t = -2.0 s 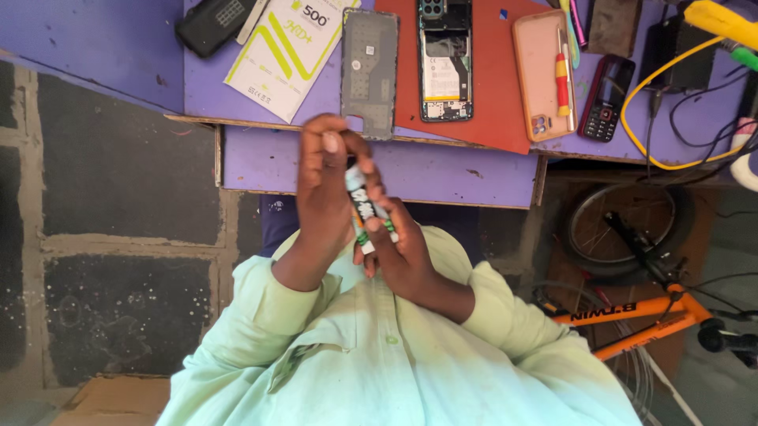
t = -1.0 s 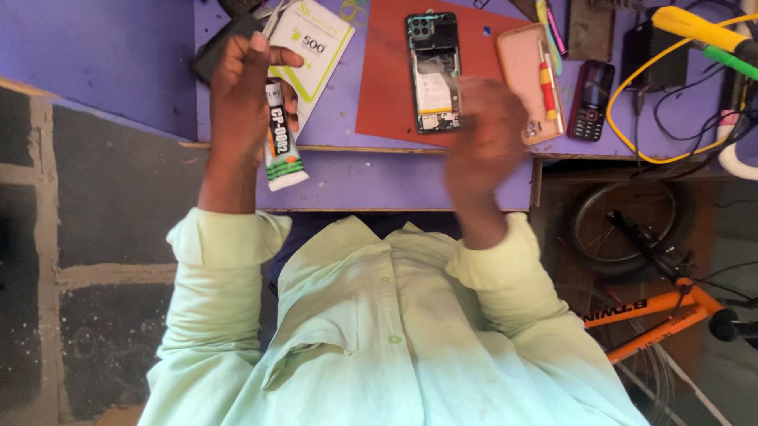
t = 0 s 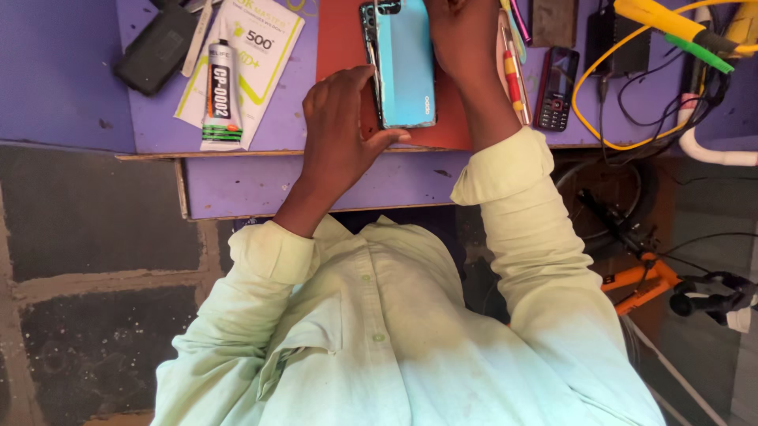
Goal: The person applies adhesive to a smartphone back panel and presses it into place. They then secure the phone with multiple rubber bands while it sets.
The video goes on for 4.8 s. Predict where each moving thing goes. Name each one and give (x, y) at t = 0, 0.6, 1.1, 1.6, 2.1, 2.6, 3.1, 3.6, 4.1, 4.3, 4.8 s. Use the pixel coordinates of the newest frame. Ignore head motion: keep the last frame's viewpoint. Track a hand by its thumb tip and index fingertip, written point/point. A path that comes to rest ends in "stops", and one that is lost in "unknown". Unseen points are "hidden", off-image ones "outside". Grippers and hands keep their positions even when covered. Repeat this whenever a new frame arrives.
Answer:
left hand: (410, 138)/(372, 67) (404, 137)/(374, 72) (407, 136)/(376, 69) (404, 136)/(373, 73) (403, 135)/(372, 70) (412, 122)/(369, 61) (387, 70)/(363, 23) (377, 41)/outside (367, 39)/(366, 11) (366, 26)/(362, 11) (369, 21)/(350, 8)
right hand: outside/(439, 4) outside/(425, 6) outside/(427, 12) (403, 4)/(419, 8) (400, 8)/(421, 10) (387, 3)/(404, 0) (390, 4)/(406, 7) outside outside outside (394, 4)/(407, 5)

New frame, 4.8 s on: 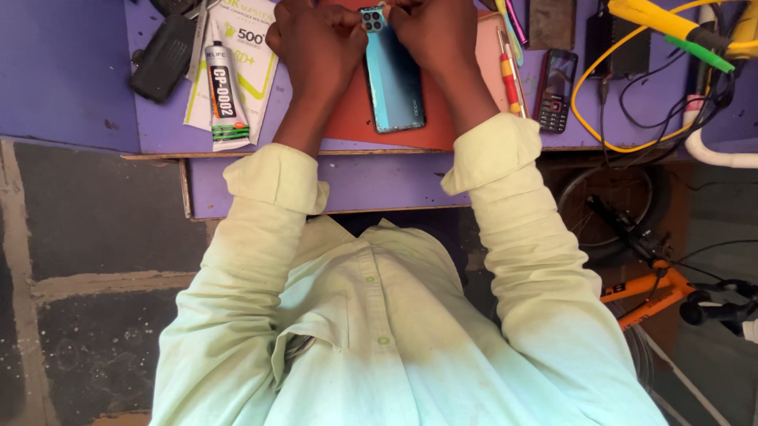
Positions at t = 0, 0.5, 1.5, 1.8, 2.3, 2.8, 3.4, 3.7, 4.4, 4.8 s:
left hand: (363, 26)/(344, 14) (365, 40)/(349, 32) (387, 116)/(362, 74) (390, 128)/(361, 73) (384, 127)/(362, 64) (409, 119)/(363, 38) (404, 123)/(363, 40) (403, 122)/(363, 38) (406, 117)/(362, 38) (413, 116)/(364, 33)
right hand: (388, 9)/(401, 9) (389, 18)/(408, 19) (394, 113)/(413, 78) (397, 123)/(414, 77) (412, 121)/(426, 80) (422, 110)/(428, 63) (402, 78)/(423, 25) (403, 64)/(419, 10) (409, 84)/(428, 35) (424, 124)/(440, 94)

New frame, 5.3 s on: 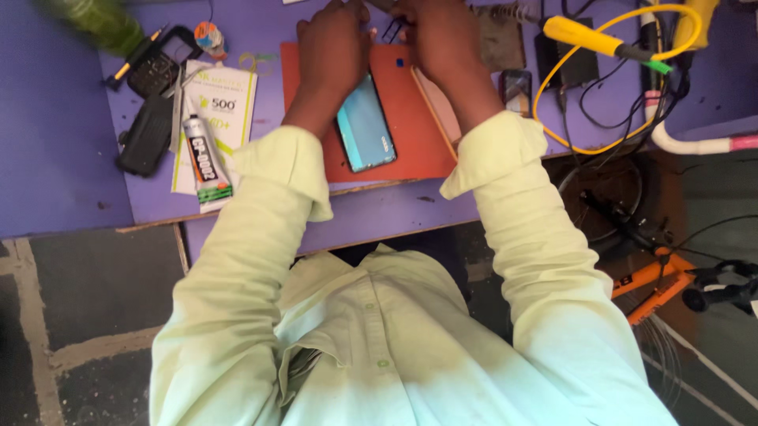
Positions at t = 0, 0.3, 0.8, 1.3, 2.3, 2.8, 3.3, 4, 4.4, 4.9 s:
small black SIM tray: (392, 30) (390, 33) (423, 51) (465, 75) (457, 152) (431, 184) (417, 218) (407, 222) (403, 224) (400, 222)
small white SIM card: hidden hidden hidden (373, 34) (395, 119) (412, 182) (411, 216) (395, 221) (395, 220) (384, 221)
left hand: (369, 33)/(363, 16) (370, 35)/(362, 18) (363, 37)/(361, 11) (368, 21)/(369, 19) (384, 28)/(380, 23) (402, 183)/(405, 181) (397, 225)/(400, 223) (381, 230)/(386, 226) (384, 228)/(388, 230) (373, 226)/(377, 226)
right hand: (406, 26)/(404, 14) (392, 6)/(399, 19) (407, 18)/(401, 13) (459, 95)/(468, 87) (449, 165)/(459, 151) (438, 193)/(448, 184) (427, 231)/(436, 222) (417, 236)/(425, 227) (407, 239)/(418, 229) (409, 239)/(420, 227)

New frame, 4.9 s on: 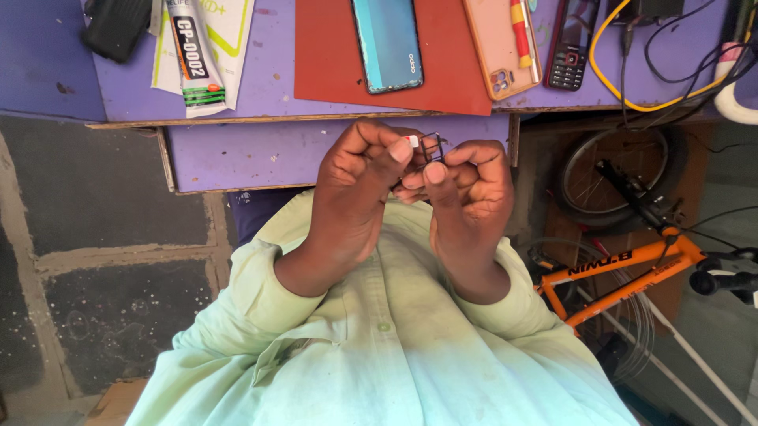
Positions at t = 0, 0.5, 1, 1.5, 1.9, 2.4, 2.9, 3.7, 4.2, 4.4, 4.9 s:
blue phone back panel with gray inside: (386, 28) (386, 28) (386, 28) (386, 28) (386, 28) (386, 28) (386, 28) (386, 28) outside outside hidden
smartphone: (386, 28) (386, 28) (386, 28) (386, 28) (386, 28) (386, 28) (386, 28) (386, 28) outside outside outside
small black SIM tray: (431, 147) (424, 145) (425, 144) (423, 146) (423, 144) (419, 150) (408, 154) (362, 146) (342, 111) (347, 112) (338, 111)
left hand: (398, 145)/(402, 147) (392, 142)/(397, 145) (387, 147)/(392, 150) (388, 147)/(392, 149) (392, 148)/(396, 148) (396, 145)/(400, 147) (392, 150)/(385, 131) (348, 147)/(362, 138) (335, 123)/(348, 110) (338, 120)/(346, 106) (328, 119)/(339, 105)
right hand: (437, 169)/(451, 159) (429, 166)/(446, 158) (425, 165)/(447, 162) (424, 165)/(444, 162) (424, 164)/(443, 163) (412, 171)/(437, 166) (401, 178)/(423, 169) (372, 180)/(387, 173) (350, 37)/outside (375, 27)/outside outside

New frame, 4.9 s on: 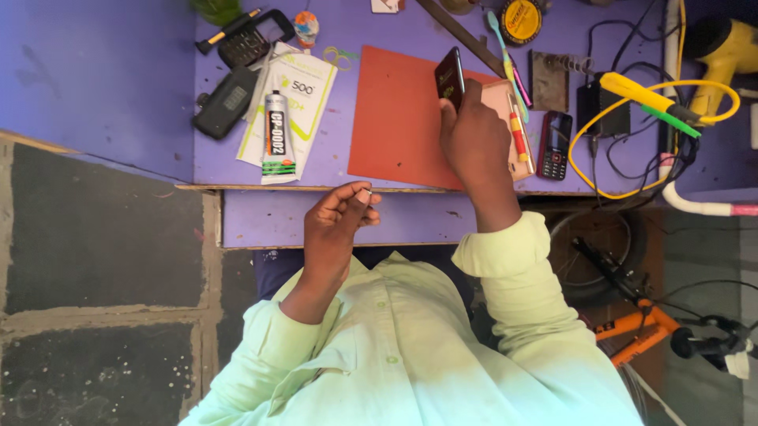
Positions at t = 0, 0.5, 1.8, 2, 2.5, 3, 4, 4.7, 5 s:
smartphone: (451, 90) (456, 195) (443, 236) (445, 238) (444, 240) (440, 246) (338, 214) (361, 211) (396, 232)
small black SIM tray: (368, 191) (422, 199) (403, 212) (405, 217) (417, 222) (413, 226) hidden hidden hidden
yellow-green rubber band: hidden hidden hidden hidden hidden hidden (332, 61) (400, 145) (423, 173)
left hand: (362, 196)/(368, 186) (400, 203)/(401, 187) (399, 216)/(398, 208) (400, 221)/(400, 210) (402, 231)/(412, 205) (404, 233)/(407, 218) (319, 187)/(339, 185) (344, 186)/(359, 174) (381, 205)/(395, 201)
right hand: (444, 106)/(467, 91) (474, 197)/(461, 141) (437, 246)/(461, 185) (438, 247)/(458, 186) (444, 244)/(454, 185) (443, 253)/(447, 191) (355, 86)/(357, 75) (407, 141)/(407, 133) (414, 181)/(426, 165)

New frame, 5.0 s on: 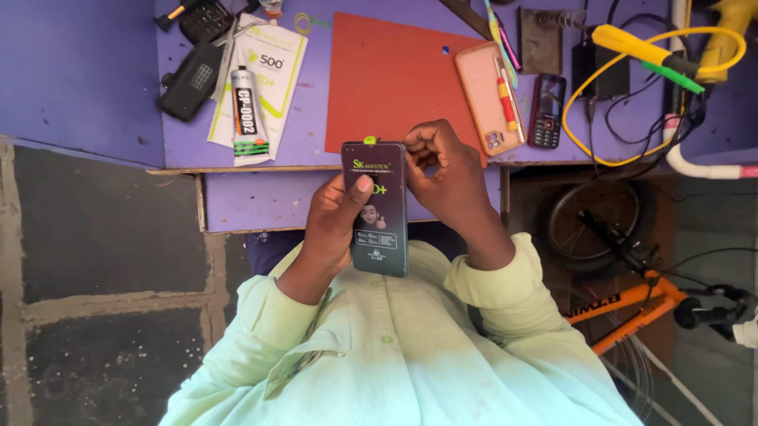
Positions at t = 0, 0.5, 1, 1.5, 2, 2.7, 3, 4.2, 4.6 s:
smartphone: (377, 207) (375, 208) (394, 237) (396, 215) (383, 197) (326, 200) (302, 201) (392, 198) (373, 204)
yellow-green rubber band: (409, 146) (425, 162) (440, 177) (423, 191) (406, 192) (341, 196) (315, 197) (407, 199) (377, 204)
yellow-green rubber band: (303, 21) (303, 21) (303, 21) hidden hidden hidden hidden (429, 146) (423, 169)
left hand: (365, 180)/(382, 177) (369, 184)/(378, 182) (392, 211)/(400, 207) (398, 201)/(400, 188) (381, 180)/(385, 171) (309, 174)/(317, 160) (280, 176)/(290, 164) (387, 163)/(396, 167) (365, 169)/(384, 170)
right hand: (402, 155)/(413, 137) (406, 181)/(405, 173) (454, 194)/(439, 148) (408, 221)/(420, 162) (396, 240)/(394, 192) (349, 79)/(353, 75) (318, 37)/(313, 28) (435, 155)/(428, 155) (442, 165)/(438, 170)

